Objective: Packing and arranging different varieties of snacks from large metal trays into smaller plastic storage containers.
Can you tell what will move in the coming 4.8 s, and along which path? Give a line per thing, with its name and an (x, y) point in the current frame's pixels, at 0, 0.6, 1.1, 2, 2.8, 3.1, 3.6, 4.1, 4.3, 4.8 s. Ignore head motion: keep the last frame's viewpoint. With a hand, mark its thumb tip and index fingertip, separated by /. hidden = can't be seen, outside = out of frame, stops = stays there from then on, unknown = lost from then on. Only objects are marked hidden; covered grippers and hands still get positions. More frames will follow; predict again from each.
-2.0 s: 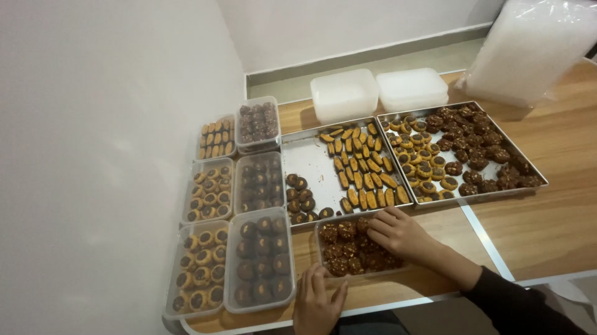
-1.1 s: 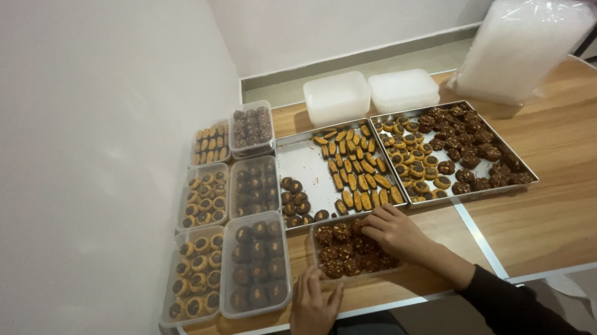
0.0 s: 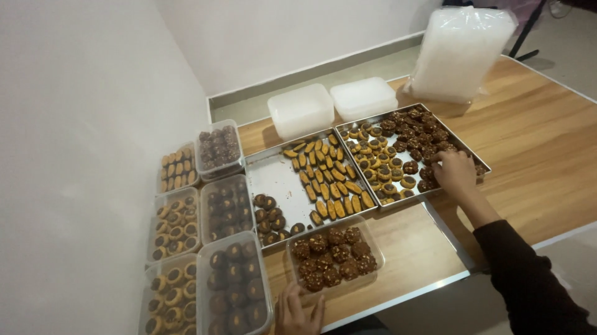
chocolate nut cookie: hidden hidden (434, 159) (352, 228) stops
right hand: (435, 164)/(432, 160) (429, 159)/(445, 163) (424, 157)/(427, 151) (354, 229)/(348, 223) (353, 230)/(353, 223) (360, 236)/(352, 219) (362, 233)/(350, 224) (360, 234)/(352, 226) stops

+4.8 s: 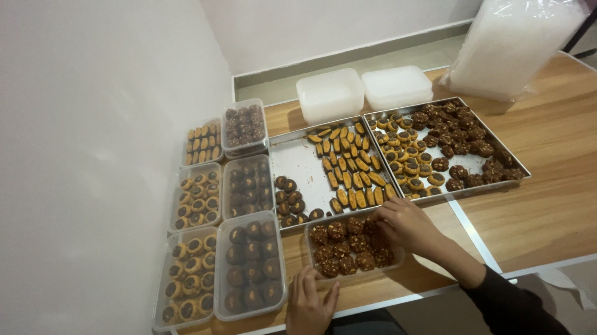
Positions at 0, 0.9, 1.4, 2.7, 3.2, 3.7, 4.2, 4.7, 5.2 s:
right hand: (378, 225)/(373, 219) (378, 231)/(370, 217) (378, 229)/(373, 217) (509, 167)/(503, 166) (464, 163)/(471, 157) (473, 156)/(470, 152) (458, 152)/(469, 151) (467, 151)/(469, 149) (444, 153)/(455, 153)

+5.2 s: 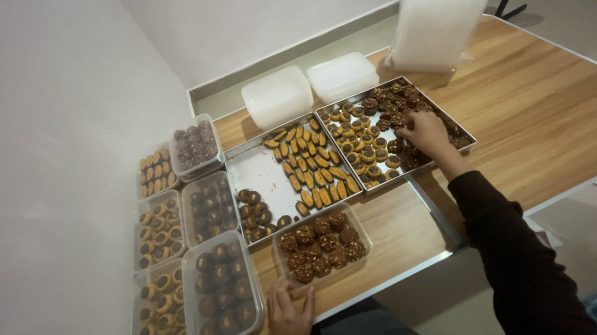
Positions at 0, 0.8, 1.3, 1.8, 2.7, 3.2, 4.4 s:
right hand: (395, 133)/(405, 130) (404, 119)/(401, 119) (377, 109)/(376, 97) (368, 106)/(369, 96) (407, 125)/(412, 117) (398, 120)/(397, 111) (393, 112)/(391, 113)

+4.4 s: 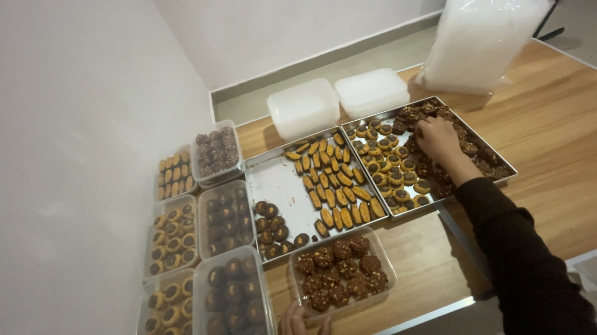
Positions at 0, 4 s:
right hand: (422, 135)/(421, 135) (444, 121)/(443, 115)

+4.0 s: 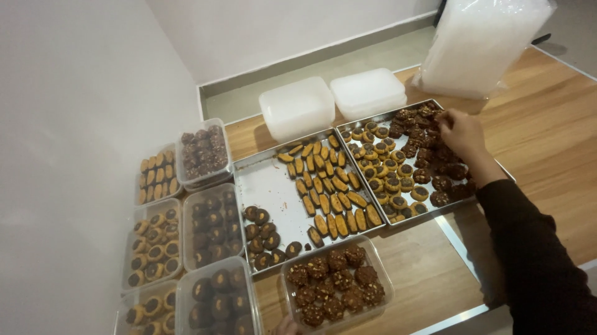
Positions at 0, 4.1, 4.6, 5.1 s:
chocolate nut cookie: hidden (470, 147) (479, 139) (481, 139)
right hand: (438, 124)/(437, 118) (465, 159)/(456, 142) (480, 148)/(482, 137) (480, 147)/(482, 139)

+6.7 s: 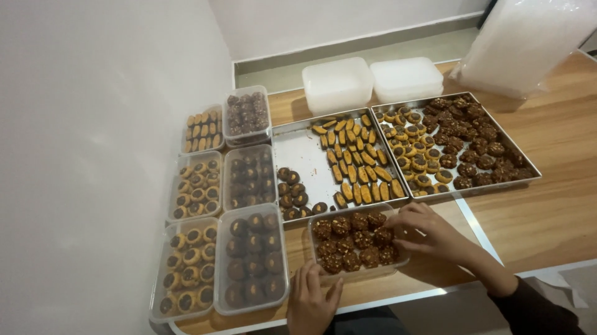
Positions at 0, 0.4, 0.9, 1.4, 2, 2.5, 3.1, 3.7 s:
right hand: (397, 244)/(385, 229) (396, 245)/(386, 229) (387, 245)/(384, 231) (425, 239)/(424, 231) stops

